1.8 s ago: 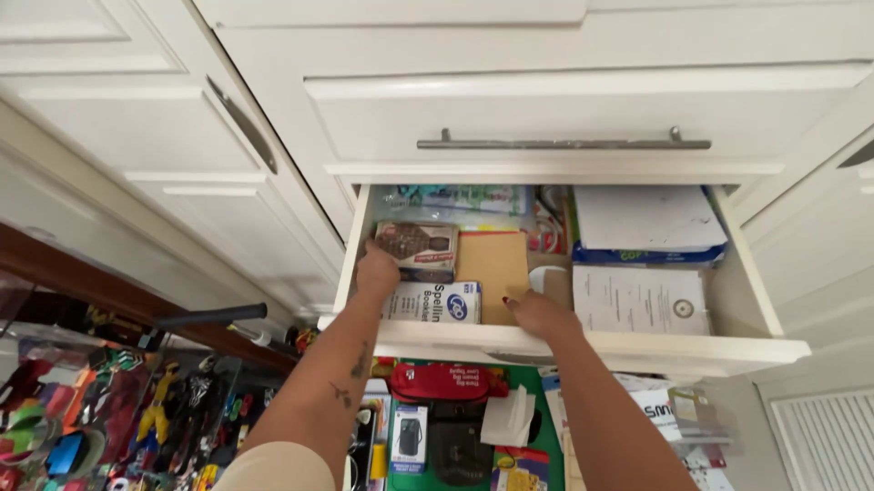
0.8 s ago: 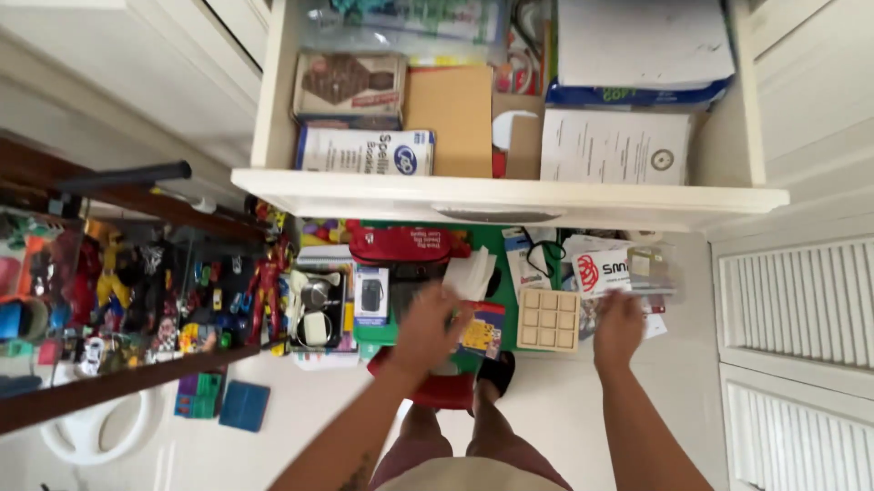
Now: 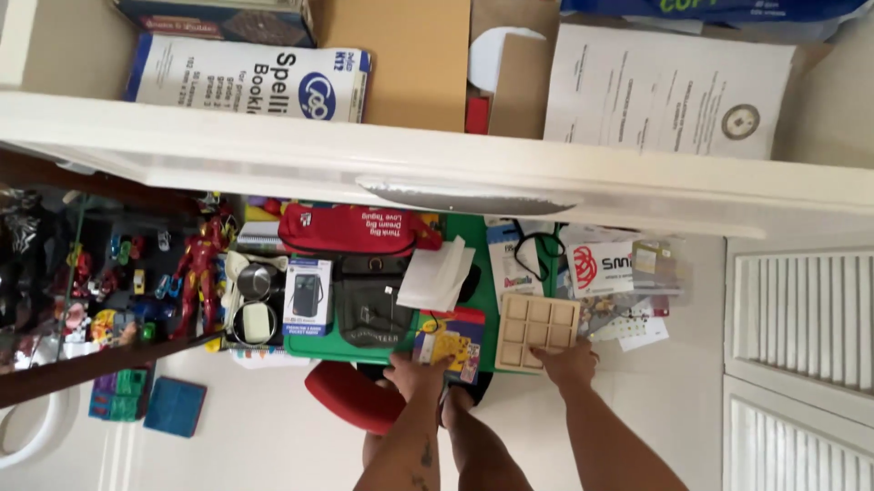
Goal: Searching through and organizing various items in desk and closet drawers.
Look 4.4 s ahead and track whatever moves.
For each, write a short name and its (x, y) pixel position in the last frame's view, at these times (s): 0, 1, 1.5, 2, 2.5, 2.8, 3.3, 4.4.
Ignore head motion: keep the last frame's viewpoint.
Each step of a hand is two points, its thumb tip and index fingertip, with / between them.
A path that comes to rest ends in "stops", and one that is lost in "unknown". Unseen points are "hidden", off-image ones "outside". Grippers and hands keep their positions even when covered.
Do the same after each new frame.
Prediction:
purple Crayola box: (448, 344) (412, 284) (218, 218) (80, 268) (195, 148) (285, 30) outside outside
wooden tic-tac-toe board: (538, 334) (577, 347) outside (241, 140) (217, 126) (290, 12) outside outside
left hand: (449, 360)/(400, 357) (376, 342)/(387, 314) (532, 427)/(243, 73) unknown
right hand: (531, 352)/(583, 343) (634, 374)/(586, 329) (599, 322)/(480, 183) (410, 305)/(442, 102) (299, 304)/(405, 106) (379, 120)/(413, 66) outside (614, 282)/(585, 285)

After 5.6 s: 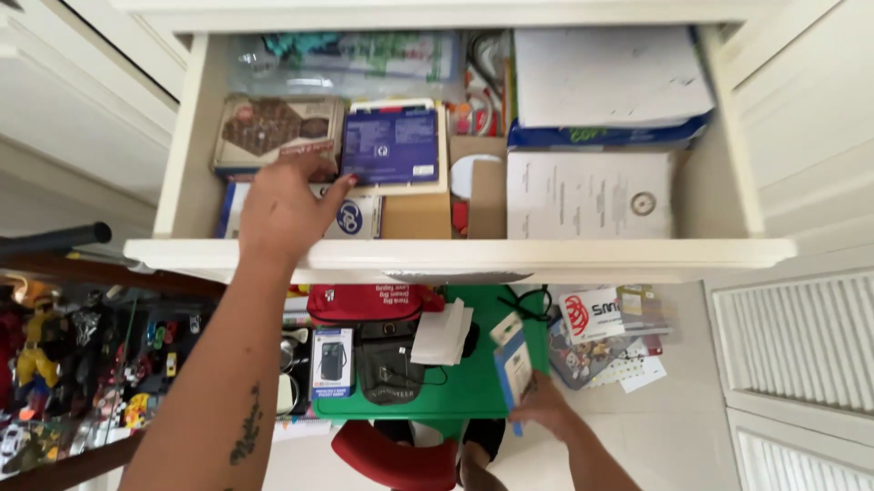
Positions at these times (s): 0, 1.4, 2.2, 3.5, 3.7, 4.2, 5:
blue and white flash card box: (513, 368) (306, 118) (270, 195) (271, 205) stops
dark green volunteer pouch: (388, 364) (388, 364) (388, 364) (379, 352) (384, 358) (383, 372) (358, 334)
stack of folded white paper: (441, 334) (441, 334) (441, 334) (437, 335) (461, 331) (498, 360) (484, 353)
left hand: (349, 183)/(330, 173) (281, 133)/(251, 121) (147, 165)/(117, 154) (399, 369)/(380, 358) (370, 374)/(362, 410) (367, 388)/(363, 382) (342, 360)/(347, 344)
right hand: (511, 416)/(517, 382) (329, 189)/(335, 99) (305, 210)/(281, 161) (443, 336)/(463, 339) (476, 334)/(488, 329) (513, 373)/(516, 361) (412, 364)/(429, 318)

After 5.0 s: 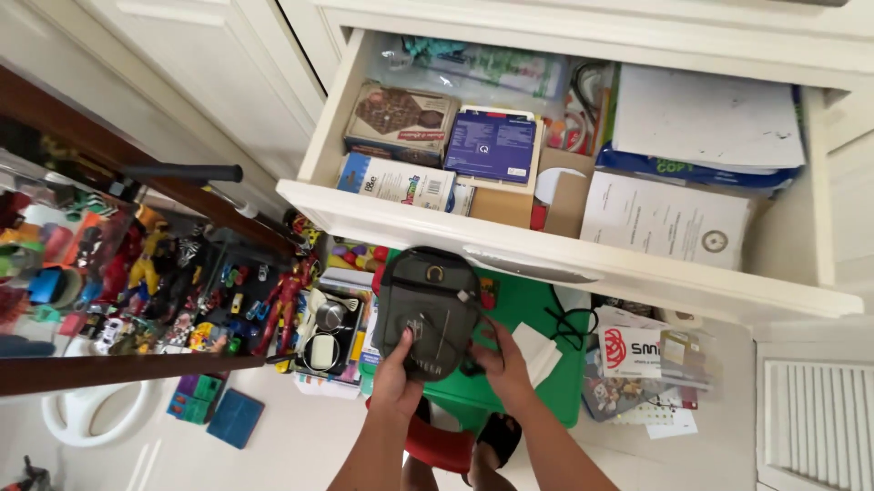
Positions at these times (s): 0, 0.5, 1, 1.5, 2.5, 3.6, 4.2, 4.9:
dark green volunteer pouch: (427, 312) (412, 307) (424, 318) (365, 285) (728, 75) (673, 201) (685, 211) (679, 209)
thin black cable: (476, 354) (484, 352) (479, 400) (703, 262) hidden hidden hidden hidden
left hand: (409, 332)/(413, 319) (389, 332)/(392, 312) (392, 343)/(411, 325) (280, 302)/(312, 274) (703, 29)/(717, 48) (689, 184)/(671, 155) (623, 193)/(623, 152) (368, 353)/(362, 358)
right hand: (469, 352)/(490, 314) (512, 341)/(501, 320) (461, 422)/(476, 414) (728, 294)/(704, 315) (609, 210)/(635, 180) (714, 223)/(735, 190) (721, 202)/(746, 182) (507, 368)/(512, 369)

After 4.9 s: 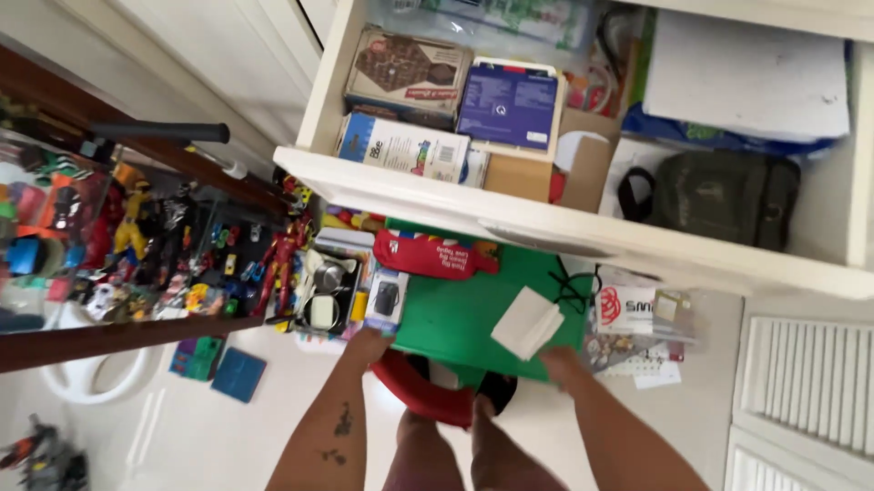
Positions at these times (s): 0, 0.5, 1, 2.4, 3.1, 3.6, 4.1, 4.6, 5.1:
stack of folded white paper: (527, 323) (537, 359) (515, 359) (688, 326) (734, 323) (709, 309) (631, 320) (554, 341) (489, 387)
pocket radio box: (385, 299) (390, 318) (445, 349) (639, 113) (631, 155) (662, 188) stops
left hand: (396, 339)/(389, 343) (412, 330)/(366, 308) (458, 356)/(431, 339) (649, 108)/(629, 79) (622, 141)/(619, 106) (761, 263)/(723, 182) (685, 335)/(654, 226) (603, 362)/(481, 223) (469, 377)/(442, 326)
right hand: (535, 356)/(538, 357) (531, 336)/(561, 366) (524, 356)/(536, 339) (762, 346)/(763, 306) (805, 336)/(842, 288) (792, 337)/outside (805, 354)/(730, 296) (607, 319)/(580, 278) (518, 409)/(529, 353)

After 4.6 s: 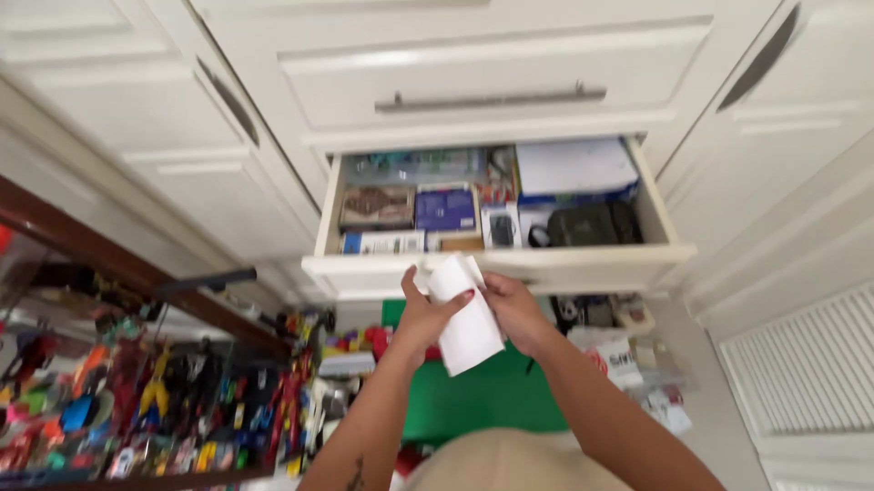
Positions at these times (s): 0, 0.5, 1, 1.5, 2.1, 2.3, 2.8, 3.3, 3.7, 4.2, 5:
stack of folded white paper: (462, 312) (473, 417) (476, 390) stops
red pencil case: (382, 342) (382, 342) (424, 341) (428, 375) stops
white face mask with black straps: (537, 352) (537, 352) (537, 352) (536, 363) (471, 357) (469, 312) (416, 221) (462, 285) (438, 313) (419, 295) (386, 215)
left hand: (468, 295)/(407, 264) (456, 413)/(429, 387) (420, 363)/(419, 350) (431, 399)/(407, 388) (471, 356)/(460, 346) (451, 323)/(452, 317) (389, 217)/(399, 208) (469, 331)/(491, 314) (421, 279)/(423, 274) (393, 290)/(405, 285) (370, 232)/(371, 228)
right hand: (477, 289)/(463, 279) (496, 421)/(493, 380) (512, 387)/(514, 374) (526, 374)/(533, 355) (487, 360)/(482, 335) (498, 306)/(489, 292) (532, 270)/(517, 279) (497, 273)/(469, 276) (466, 296)/(446, 294) (460, 310)/(464, 276) (423, 236)/(420, 212)

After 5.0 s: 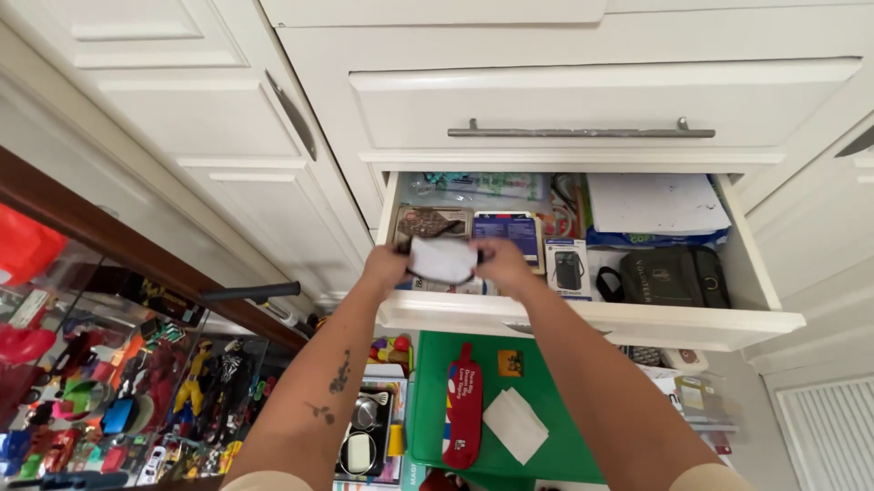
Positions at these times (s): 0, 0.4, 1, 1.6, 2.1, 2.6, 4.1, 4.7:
white drawer with curved handle: (571, 262) (571, 262) (571, 262) (571, 262) (553, 233) (549, 228) (536, 241) (532, 234)
white face mask with black straps: (442, 259) (441, 280) (441, 280) (441, 280) (441, 280) hidden hidden hidden
left hand: (413, 258)/(413, 253) (410, 282)/(394, 273) (480, 312)/(417, 314) (472, 305)/(424, 284) (471, 248)/(432, 228) (471, 238)/(437, 213) (477, 220)/(473, 217) (460, 395)/(455, 388)
right hand: (471, 272)/(469, 243) (551, 273)/(563, 255) (682, 307)/(663, 315) (706, 297)/(675, 286) (688, 204)/(665, 227) (699, 180)/(657, 216) (597, 220)/(597, 224) (537, 390)/(548, 383)

